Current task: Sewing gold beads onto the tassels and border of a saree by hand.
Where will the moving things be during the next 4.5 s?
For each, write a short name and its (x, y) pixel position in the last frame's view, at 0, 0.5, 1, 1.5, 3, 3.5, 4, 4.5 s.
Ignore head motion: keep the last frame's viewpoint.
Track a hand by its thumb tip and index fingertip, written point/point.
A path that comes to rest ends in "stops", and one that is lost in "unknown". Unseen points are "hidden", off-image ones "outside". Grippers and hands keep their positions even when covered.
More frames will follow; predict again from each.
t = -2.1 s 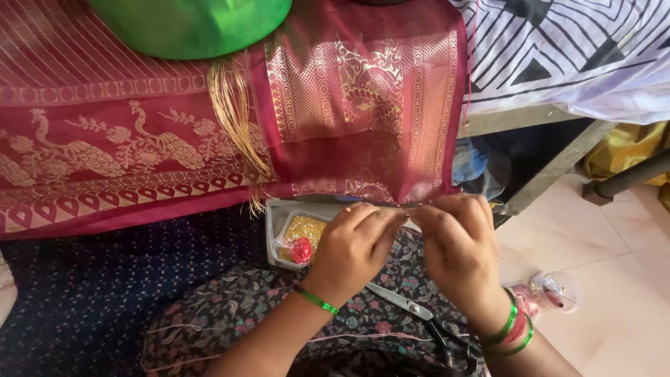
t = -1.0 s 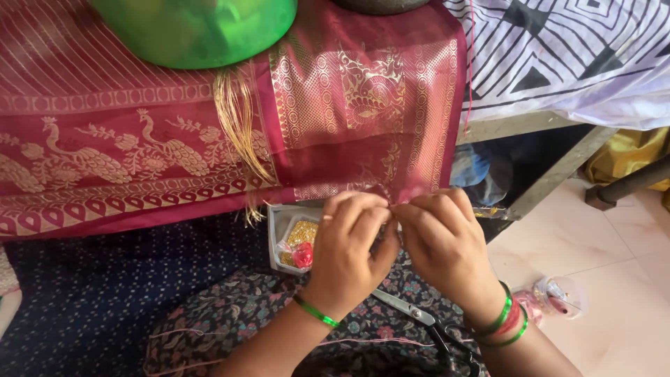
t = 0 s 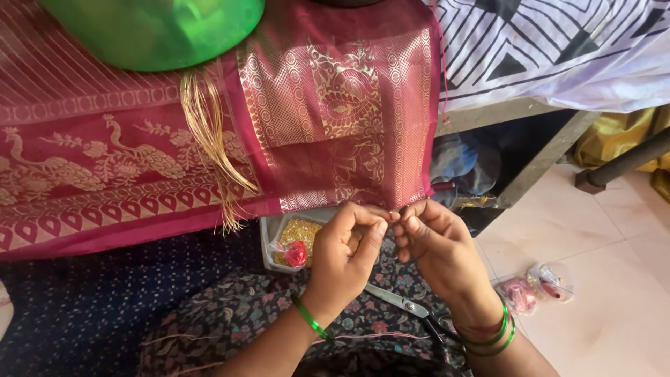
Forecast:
red and gold saree: (256, 131) (261, 130) (266, 130) (247, 134) (251, 133) (256, 130) (253, 132) (241, 121)
black-handled scissors: (417, 309) (417, 309) (417, 309) (417, 309) (417, 309) (417, 309) (434, 324) (461, 304)
needle with fine dark thread: (396, 218) (404, 232) (410, 223) (388, 222) (386, 218) (381, 212) (375, 206) (371, 201)
left hand: (382, 225)/(382, 225) (398, 240)/(392, 237) (391, 251)/(405, 228) (383, 236)/(382, 229) (371, 223)/(370, 225) (376, 198)/(377, 201) (377, 198)/(375, 207) (376, 203)/(372, 206)
right hand: (414, 218)/(405, 219) (413, 238)/(412, 233) (420, 241)/(417, 233) (396, 231)/(399, 210) (408, 222)/(403, 222) (433, 347)/(431, 330) (465, 357)/(460, 326) (463, 338)/(470, 314)

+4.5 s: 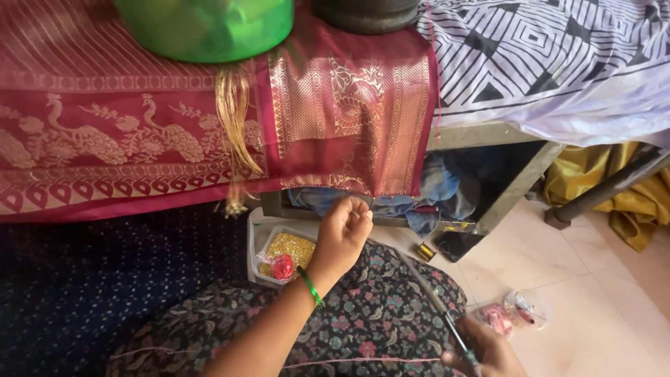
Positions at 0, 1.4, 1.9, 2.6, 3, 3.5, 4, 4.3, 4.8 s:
red and gold saree: (267, 120) (263, 136) (263, 136) (263, 136) (263, 136) (263, 136) (263, 136) (263, 136) (250, 143)
black-handled scissors: (446, 316) (395, 329) stops
needle with fine dark thread: (366, 213) (392, 278) (455, 252) (456, 247) (432, 254) (344, 256) (344, 264) (343, 272) (439, 221)
left hand: (372, 215)/(367, 218) (356, 332)/(353, 330) (213, 300)/(209, 299) (312, 260)/(309, 262) (321, 245)/(313, 244) (330, 266)/(337, 259) (333, 269)/(341, 263) (344, 279)/(349, 278) (349, 213)/(349, 236)
right hand: (442, 358)/(449, 335) (417, 262)/(402, 260) (481, 249)/(475, 239) (473, 244)/(468, 241) (444, 256)/(439, 253) (351, 269)/(349, 252) (348, 276)/(347, 264) (341, 295)/(340, 264) (464, 221)/(455, 218)

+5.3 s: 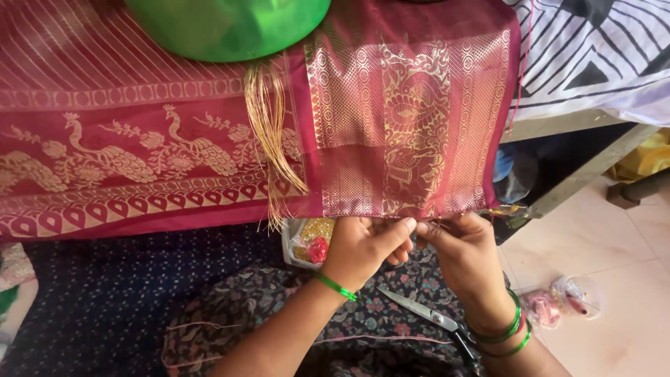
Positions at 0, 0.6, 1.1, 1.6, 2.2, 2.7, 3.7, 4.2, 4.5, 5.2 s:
black-handled scissors: (445, 322) (445, 322) (445, 322) (445, 322) (445, 322) (445, 322) (487, 273) (492, 263) (495, 269) (486, 270)
needle with fine dark thread: (424, 224) (428, 224) (420, 218) (449, 262) (504, 280) hidden hidden hidden hidden hidden
left hand: (408, 222)/(409, 226) (410, 226)/(414, 230) (409, 223)/(413, 223) (399, 205)/(392, 242) (403, 215)/(409, 214) (401, 205)/(403, 213) (395, 205)/(398, 204) (398, 206)/(399, 207) (397, 209)/(399, 206) (392, 199)/(396, 203)
right hand: (422, 228)/(420, 219) (436, 234)/(448, 220) (440, 229)/(426, 220) (456, 272)/(455, 265) (509, 291)/(505, 286) (478, 365)/(468, 339) (489, 331)/(511, 304) (497, 314)/(519, 287) (507, 323)/(528, 297) (506, 314)/(524, 290)

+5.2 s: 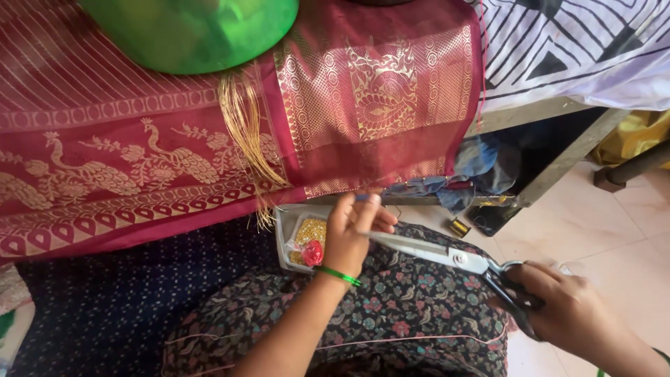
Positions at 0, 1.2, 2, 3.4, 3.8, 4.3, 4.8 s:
black-handled scissors: (471, 262) (433, 343) stops
needle with fine dark thread: hidden (390, 206) (403, 234) (505, 272) (557, 308) (538, 274) (391, 232)
left hand: (374, 199)/(379, 202) (357, 223)/(357, 214) (379, 239)/(383, 236) (389, 207)/(392, 207) (393, 212)/(397, 214) (386, 230)/(389, 226) (380, 246)/(385, 237)
right hand: (495, 304)/(511, 279) (399, 211)/(395, 207) (413, 239)/(412, 239) (512, 278)/(507, 272) (561, 310)/(560, 308) (546, 278)/(545, 272) (418, 245)/(399, 230)

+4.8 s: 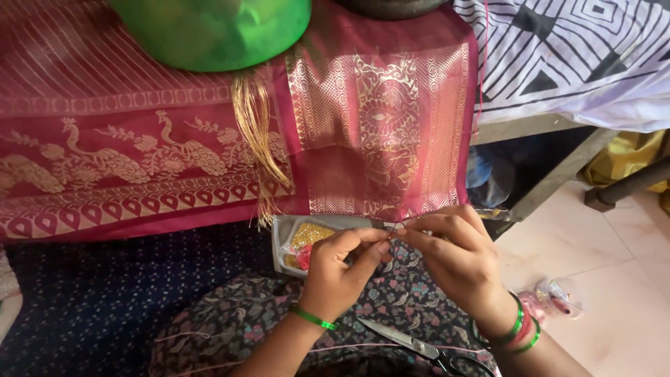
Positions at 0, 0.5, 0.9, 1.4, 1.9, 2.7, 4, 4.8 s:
needle with fine dark thread: (396, 230) (394, 230) (490, 213) (503, 270) (535, 281) (432, 271) (391, 300) (424, 267)
left hand: (383, 244)/(389, 236) (384, 244)/(387, 237) (383, 234)/(390, 216) (386, 205)/(394, 205) (383, 215)/(389, 211) (378, 269)/(380, 246) (388, 297)/(389, 254) (186, 320)/(184, 301)
right hand: (421, 244)/(404, 228) (415, 238)/(402, 225) (507, 213)/(508, 207) (536, 269)/(532, 263) (573, 294)/(575, 291) (450, 273)/(445, 270) (392, 312)/(389, 286) (444, 260)/(441, 262)

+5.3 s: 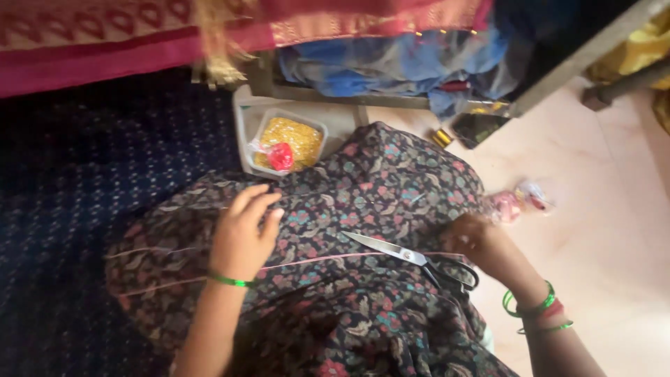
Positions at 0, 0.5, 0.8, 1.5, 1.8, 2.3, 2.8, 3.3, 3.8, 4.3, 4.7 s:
long pink thread: (298, 263) (298, 263) (298, 263) (451, 218) (428, 191) (387, 201) (355, 204) (307, 204) (274, 219) (223, 243) (172, 266)
left hand: (277, 209)/(272, 194) (374, 235)/(375, 223) (375, 234)/(375, 223) (421, 228)/(426, 217) (397, 207)/(396, 205) (331, 221)/(331, 221) (188, 224)/(190, 225) (47, 252)/(43, 256) unknown
right hand: (453, 240)/(447, 231) (470, 237)/(462, 227) (476, 251)/(474, 234) (463, 201)/(461, 196) (471, 180)/(470, 172) (546, 161)/(552, 158) (610, 171)/(618, 170) (588, 167)/(594, 163) (445, 161)/(444, 154) (415, 154)/(416, 145) (379, 219)/(366, 203)

